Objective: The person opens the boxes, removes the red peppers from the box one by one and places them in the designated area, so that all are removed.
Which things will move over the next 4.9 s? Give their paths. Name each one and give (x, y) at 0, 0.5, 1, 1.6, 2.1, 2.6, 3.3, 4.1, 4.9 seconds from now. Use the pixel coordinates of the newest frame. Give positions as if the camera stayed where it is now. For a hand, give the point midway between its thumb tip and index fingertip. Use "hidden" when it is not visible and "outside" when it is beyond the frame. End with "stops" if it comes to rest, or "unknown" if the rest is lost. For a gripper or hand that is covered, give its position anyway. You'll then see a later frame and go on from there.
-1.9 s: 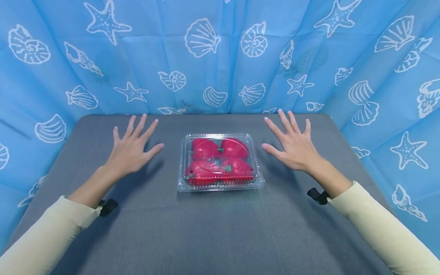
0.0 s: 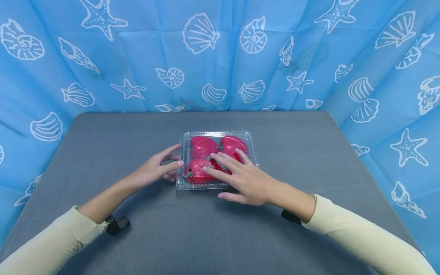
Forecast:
left hand: (185, 153) (184, 154) (180, 158) (180, 166) (181, 168) (183, 167) (185, 168) stops
right hand: (217, 185) (211, 193) (206, 195) (201, 194) (201, 192) (200, 190) (200, 189) (200, 190) (210, 185)

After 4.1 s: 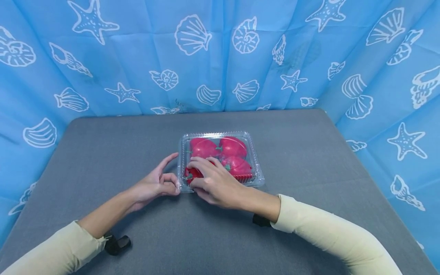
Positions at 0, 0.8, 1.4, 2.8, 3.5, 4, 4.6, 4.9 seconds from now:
right hand: (197, 191) (205, 186) (216, 182) (246, 172) (255, 170) stops

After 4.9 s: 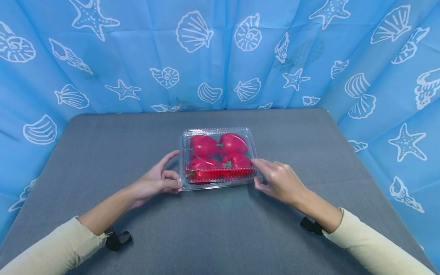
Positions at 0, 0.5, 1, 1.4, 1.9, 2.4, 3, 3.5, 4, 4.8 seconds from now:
right hand: (258, 170) (258, 170) (261, 169) (259, 168) (265, 147) (268, 124) (264, 112) (259, 108) (254, 114) (252, 126)

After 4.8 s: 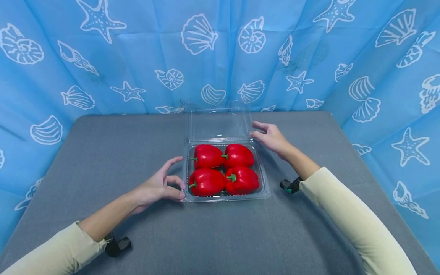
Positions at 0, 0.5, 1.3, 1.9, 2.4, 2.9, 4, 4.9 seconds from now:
right hand: (256, 128) (255, 132) (257, 141) (253, 172) (247, 178) (246, 181) unknown

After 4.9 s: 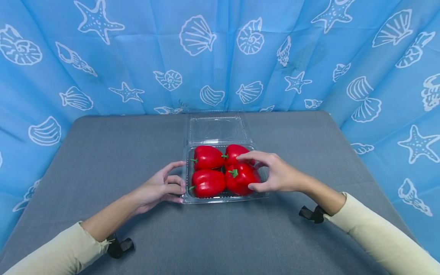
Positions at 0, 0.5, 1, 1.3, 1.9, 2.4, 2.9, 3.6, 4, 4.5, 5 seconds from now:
red bell pepper: (242, 179) (244, 172) (252, 158) (259, 148) (288, 127) (300, 131) (300, 135) stops
right hand: (248, 174) (250, 167) (258, 155) (265, 145) (294, 122) (306, 123) (306, 128) (303, 121) (286, 122) (266, 133) (249, 157)

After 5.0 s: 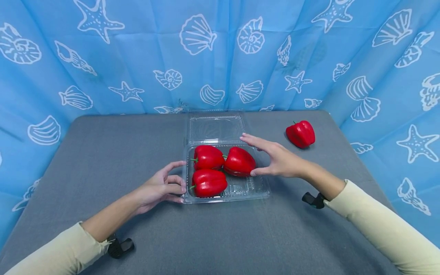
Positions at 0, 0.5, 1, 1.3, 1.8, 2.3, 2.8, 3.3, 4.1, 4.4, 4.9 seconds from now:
red bell pepper: (240, 162) (240, 162) (238, 166) (237, 167) (237, 166) (239, 164) (242, 160) (252, 149) (268, 131) (274, 134) (275, 137)
right hand: (250, 156) (246, 161) (242, 165) (242, 165) (241, 166) (242, 166) (246, 162) (257, 153) (274, 133) (279, 134) (282, 134)

